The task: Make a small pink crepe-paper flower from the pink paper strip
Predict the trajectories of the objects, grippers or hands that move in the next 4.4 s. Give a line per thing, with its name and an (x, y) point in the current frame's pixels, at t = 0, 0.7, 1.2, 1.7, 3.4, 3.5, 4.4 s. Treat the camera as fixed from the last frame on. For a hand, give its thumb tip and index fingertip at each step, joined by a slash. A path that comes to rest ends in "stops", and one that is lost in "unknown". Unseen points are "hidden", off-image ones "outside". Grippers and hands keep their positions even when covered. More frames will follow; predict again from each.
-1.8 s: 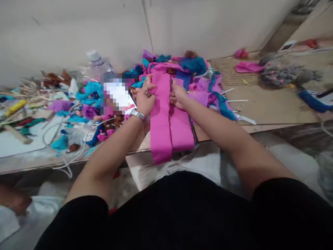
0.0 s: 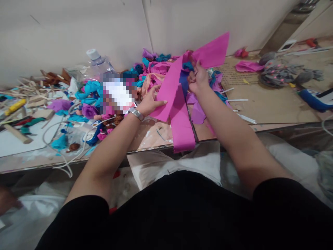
pink crepe-paper strip: (180, 66) (171, 71) (168, 73) stops
pink crepe-paper strip: (181, 122) (181, 122) (181, 122) (180, 120) (160, 118) (158, 117) (160, 156)
small thread snips: (194, 71) (191, 71) (178, 86) (181, 82) (184, 87) stops
right hand: (192, 55)/(188, 68) (183, 72)/(186, 72) (174, 93)/(175, 86) (179, 86)/(180, 80) unknown

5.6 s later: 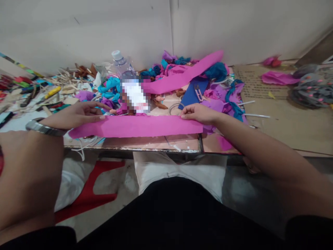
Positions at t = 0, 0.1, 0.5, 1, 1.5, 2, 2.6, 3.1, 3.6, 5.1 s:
pink crepe-paper strip: (138, 126) (139, 126) (137, 124) (138, 126) (131, 123) (131, 124) (132, 128) stops
left hand: (108, 118)/(109, 110) (107, 117)/(109, 109) (111, 104)/(109, 100) (137, 105)/(134, 100) (181, 123)/(172, 114) (174, 124)/(170, 118) (166, 123)/(166, 124) (175, 126)/(173, 123) stops
right hand: (179, 120)/(182, 118) (181, 120)/(184, 119) (182, 124)/(180, 124) (176, 125)/(174, 125) (176, 123)/(173, 123) (178, 124)/(178, 120) (180, 125)/(177, 120) (179, 126)/(177, 122) (180, 124)/(178, 121) (179, 122)/(179, 119)

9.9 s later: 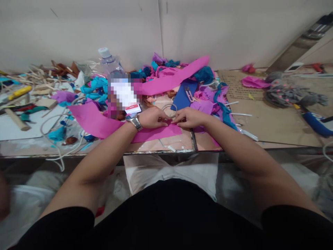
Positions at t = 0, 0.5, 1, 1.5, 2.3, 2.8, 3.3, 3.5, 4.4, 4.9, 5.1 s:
left hand: (167, 125)/(171, 122) (166, 125)/(171, 124) (166, 125)/(171, 123) (166, 125)/(170, 123) (169, 121)/(173, 121) (170, 118)/(171, 118) (169, 126)/(163, 120) (167, 127)/(165, 122) (161, 122)/(165, 119) (170, 118)/(168, 118) (169, 113)/(166, 116)
right hand: (178, 124)/(171, 125) (178, 124)/(170, 125) (177, 122)/(173, 124) (183, 121)/(178, 126) (181, 122)/(179, 126) (176, 121)/(175, 118) (174, 124)/(172, 119) (174, 124)/(172, 119) (173, 123)/(172, 120) (172, 120)/(173, 121) (173, 116)/(175, 119)

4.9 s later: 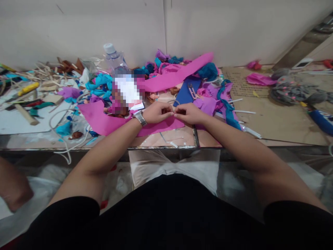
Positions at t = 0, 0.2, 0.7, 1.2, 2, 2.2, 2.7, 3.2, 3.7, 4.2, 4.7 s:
left hand: (173, 114)/(171, 114) (172, 110)/(169, 112) (170, 109)/(169, 110) (170, 107)/(169, 109) (173, 108)/(170, 111) (172, 110)/(172, 109) (174, 108)/(171, 107) (175, 110)/(172, 109) (172, 109)/(173, 107) (170, 109)/(170, 107) (166, 107)/(169, 109)
right hand: (174, 117)/(175, 117) (176, 113)/(178, 116) (177, 112)/(178, 115) (176, 114)/(180, 115) (175, 109)/(174, 107) (173, 111)/(174, 107) (173, 113)/(175, 107) (172, 111)/(178, 109) (173, 111)/(175, 108) (174, 110)/(173, 109) (178, 110)/(173, 111)

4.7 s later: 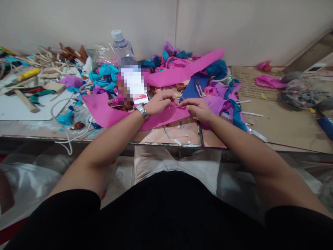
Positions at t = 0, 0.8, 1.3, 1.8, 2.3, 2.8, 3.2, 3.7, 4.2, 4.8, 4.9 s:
left hand: (172, 103)/(175, 105) (176, 107)/(178, 104) (181, 112)/(177, 108) (177, 107)/(176, 105) (171, 99)/(172, 98) (177, 107)/(175, 109) (175, 103)/(173, 105) (179, 106)/(174, 108) stops
right hand: (184, 108)/(179, 108) (178, 110)/(181, 107) (179, 111)/(182, 109) (178, 111)/(183, 108) (179, 108)/(183, 106) (178, 111)/(180, 108) (179, 107)/(181, 102) (178, 109)/(179, 104) (178, 112)/(179, 105) (179, 111)/(179, 105) (179, 110)/(179, 105)

